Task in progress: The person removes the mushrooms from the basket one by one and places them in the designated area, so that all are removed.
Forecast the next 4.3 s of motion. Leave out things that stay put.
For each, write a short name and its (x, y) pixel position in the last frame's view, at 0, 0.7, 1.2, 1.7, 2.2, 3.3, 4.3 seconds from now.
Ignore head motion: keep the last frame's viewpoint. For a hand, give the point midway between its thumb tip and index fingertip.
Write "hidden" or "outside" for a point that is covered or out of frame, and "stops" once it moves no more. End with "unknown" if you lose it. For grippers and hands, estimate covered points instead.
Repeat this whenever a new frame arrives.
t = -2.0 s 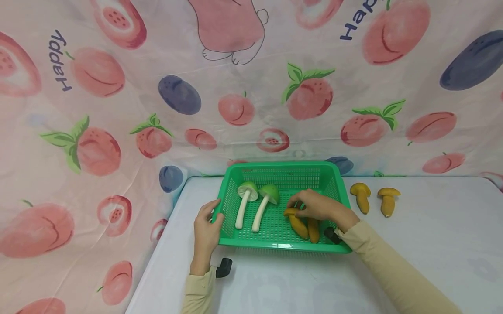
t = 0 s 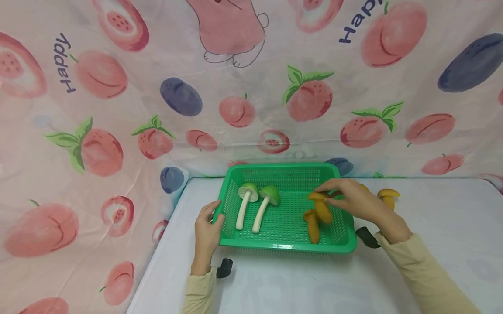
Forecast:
yellow toy mushroom: (321, 207) (334, 202) (340, 200) (351, 198) (362, 200) (389, 200) (407, 199)
right hand: (320, 198) (333, 193) (344, 189) (352, 186) (363, 189) (389, 191) (408, 192)

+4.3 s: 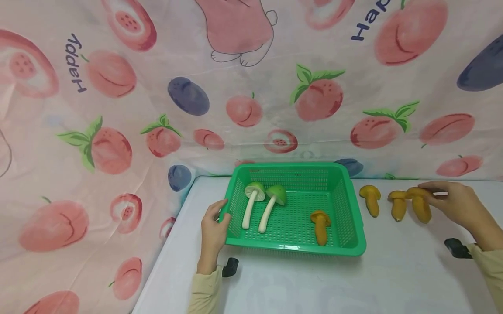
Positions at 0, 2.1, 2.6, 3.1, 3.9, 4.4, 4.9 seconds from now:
yellow toy mushroom: (420, 203) (428, 209) (434, 211) stops
right hand: (421, 195) (427, 197) (422, 193) (411, 187) (383, 182) (368, 184) (353, 187)

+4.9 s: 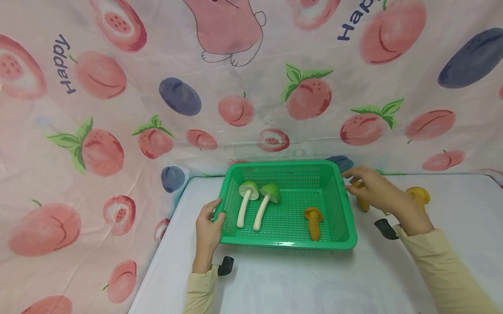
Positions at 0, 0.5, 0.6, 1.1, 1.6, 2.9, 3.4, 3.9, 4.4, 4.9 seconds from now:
yellow toy mushroom: (314, 222) (314, 222) (314, 222) (314, 222) (314, 222) (312, 223) (311, 221) (309, 215) (314, 207) (326, 198)
right hand: (344, 183) (329, 187) (327, 187) (317, 191) (308, 196) (311, 211) (308, 212) (307, 202) (313, 194) (325, 188)

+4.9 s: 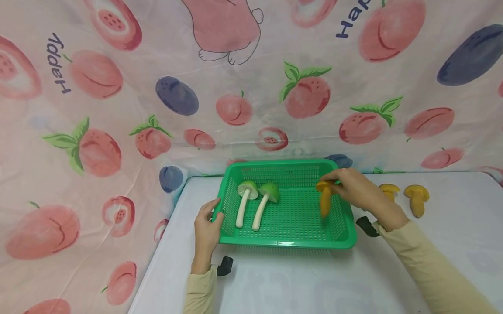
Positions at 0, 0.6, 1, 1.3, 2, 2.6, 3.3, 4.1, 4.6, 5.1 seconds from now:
yellow toy mushroom: (325, 197) (341, 190) (351, 189) (358, 191) (371, 207) (376, 216) (375, 222) stops
right hand: (324, 187) (343, 180) (355, 177) (362, 180) (372, 196) (376, 205) (376, 208) (367, 196) (353, 190) (340, 186)

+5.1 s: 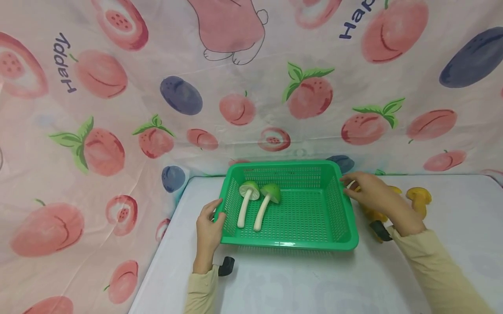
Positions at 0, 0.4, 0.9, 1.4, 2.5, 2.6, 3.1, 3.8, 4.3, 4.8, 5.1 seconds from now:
right hand: (342, 186) (332, 184) (321, 185) (310, 185) (286, 187) (284, 187) (276, 187) stops

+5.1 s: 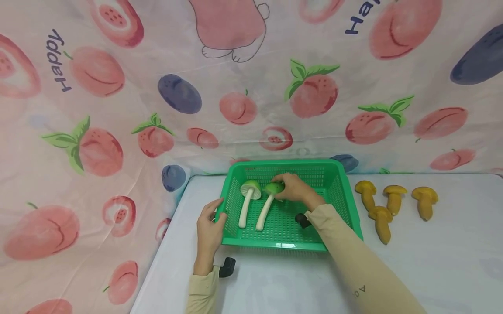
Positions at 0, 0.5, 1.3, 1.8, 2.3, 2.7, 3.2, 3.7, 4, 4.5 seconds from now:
green-capped toy mushroom with white stem: (268, 201) (275, 201) (285, 200) (294, 199) (304, 199) (314, 200) (324, 200) (340, 200) (349, 201) (357, 199)
right hand: (274, 189) (280, 187) (292, 185) (301, 182) (311, 184) (322, 185) (334, 185) (350, 186) (360, 186) (370, 186)

